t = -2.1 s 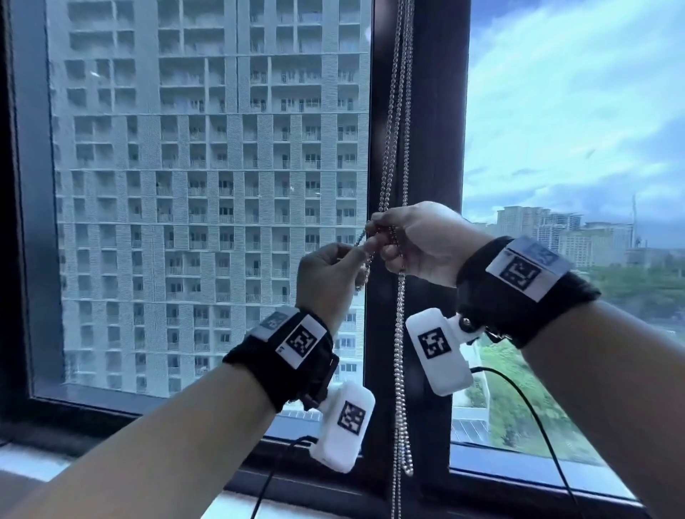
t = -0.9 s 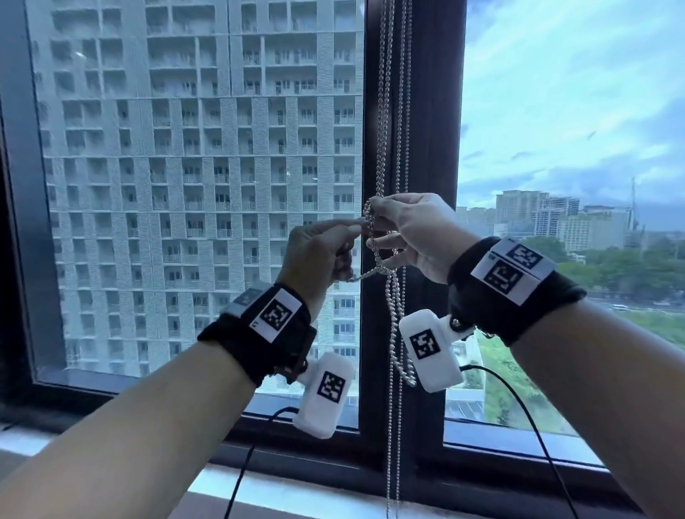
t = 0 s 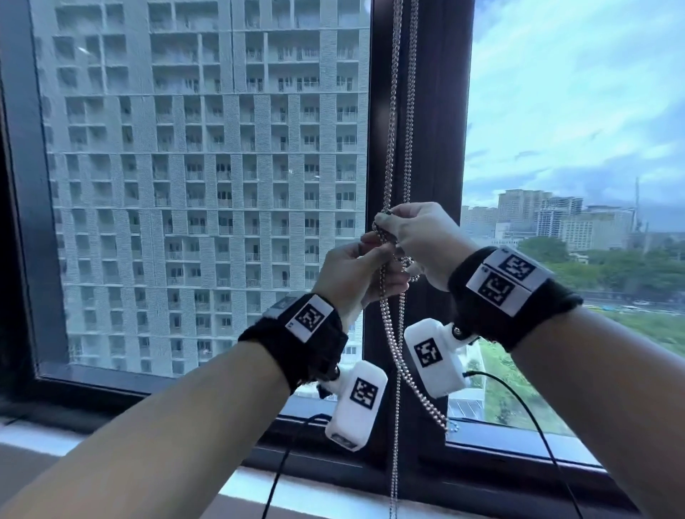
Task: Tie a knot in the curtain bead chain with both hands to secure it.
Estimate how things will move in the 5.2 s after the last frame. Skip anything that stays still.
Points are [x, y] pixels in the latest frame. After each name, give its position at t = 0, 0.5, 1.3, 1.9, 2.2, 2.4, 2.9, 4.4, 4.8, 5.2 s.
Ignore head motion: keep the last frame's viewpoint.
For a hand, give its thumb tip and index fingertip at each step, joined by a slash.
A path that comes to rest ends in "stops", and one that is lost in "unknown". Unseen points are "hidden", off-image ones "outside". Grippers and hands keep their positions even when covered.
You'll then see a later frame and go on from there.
metal curtain bead chain: [385, 238] [378, 248] [377, 258] [369, 261] [363, 268] [361, 268] [372, 275] [360, 280] [364, 280] [378, 262]
left hand: [395, 247]/[398, 254] [377, 266]/[385, 267] [367, 282]/[372, 293] [370, 283]/[380, 288] [367, 288]/[382, 296] [361, 287]/[379, 293] [374, 293]/[391, 309] [360, 242]/[371, 247] [362, 243]/[376, 250] [373, 246]/[377, 247]
right hand: [375, 213]/[374, 228] [370, 231]/[369, 244] [382, 262]/[376, 227] [376, 260]/[370, 211] [367, 267]/[365, 229] [365, 267]/[365, 232] [362, 264]/[371, 236] [373, 307]/[395, 314] [386, 246]/[404, 257] [392, 225]/[376, 231]

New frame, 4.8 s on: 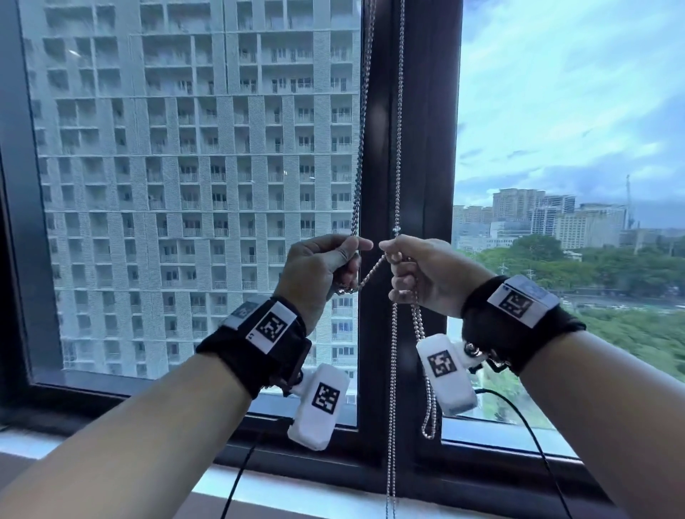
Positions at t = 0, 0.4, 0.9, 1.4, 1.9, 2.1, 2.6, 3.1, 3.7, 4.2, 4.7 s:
metal curtain bead chain: [356, 280] [370, 262] [375, 267] [374, 260] [378, 251] [378, 249] [379, 247] [371, 251] [385, 260] [385, 263] [383, 266]
left hand: [354, 244]/[368, 251] [365, 247]/[369, 248] [387, 272]/[382, 265] [364, 248]/[367, 257] [379, 266]/[390, 270] [378, 267]/[392, 272] [382, 262]/[393, 269] [355, 259]/[370, 253] [370, 315]/[374, 324] [388, 293]/[388, 300] [380, 297]/[389, 309]
right hand: [378, 246]/[396, 257] [384, 226]/[368, 232] [359, 243]/[366, 249] [361, 239]/[368, 244] [373, 243]/[375, 238] [370, 241]/[373, 239] [372, 237]/[378, 237] [364, 250]/[370, 249] [378, 269]/[386, 255] [378, 271]/[382, 260] [382, 276]/[383, 261]

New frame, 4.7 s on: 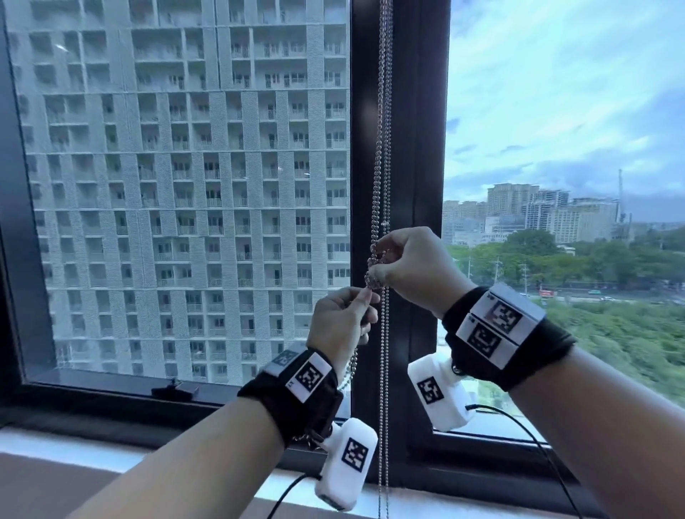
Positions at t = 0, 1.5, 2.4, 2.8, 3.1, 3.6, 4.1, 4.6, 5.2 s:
metal curtain bead chain: [372, 260] [389, 255] [390, 245] [392, 249] [388, 250] [387, 246] [389, 236] [385, 236] [394, 243]
left hand: [370, 290]/[379, 302] [381, 351]/[381, 360] [397, 207]/[402, 230] [407, 211]/[411, 229] [403, 213]/[405, 234] [374, 250]/[393, 227] [400, 245]/[372, 219] [397, 251]/[374, 235] [369, 259]/[369, 254]
right hand: [372, 269]/[373, 254] [382, 250]/[385, 260] [388, 253]/[391, 265] [395, 255]/[390, 267] [384, 244]/[382, 261] [384, 235]/[389, 240] [387, 226]/[387, 231] [379, 243]/[380, 237] [389, 265]/[390, 261]

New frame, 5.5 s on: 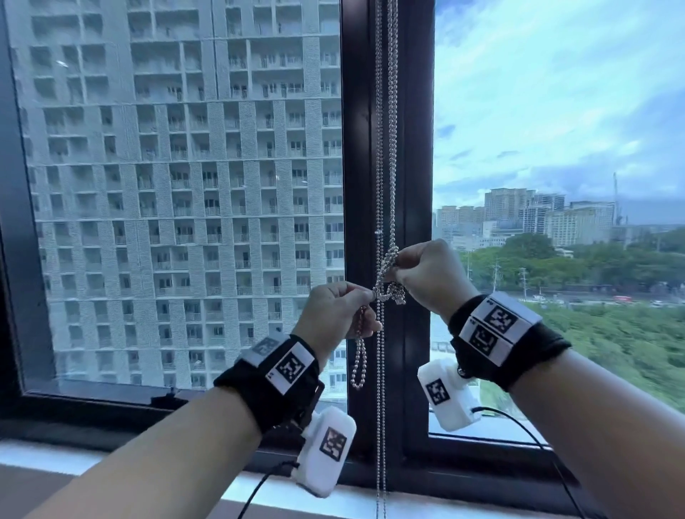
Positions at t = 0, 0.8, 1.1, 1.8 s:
metal curtain bead chain: [390, 257] [381, 267] [378, 272] [380, 279]
left hand: [372, 292]/[373, 298] [382, 310]/[383, 317] [384, 329]/[391, 335] [380, 334]/[387, 339]
right hand: [386, 273]/[382, 276] [380, 285]/[378, 280] [377, 286]/[377, 289] [374, 317]/[376, 324]

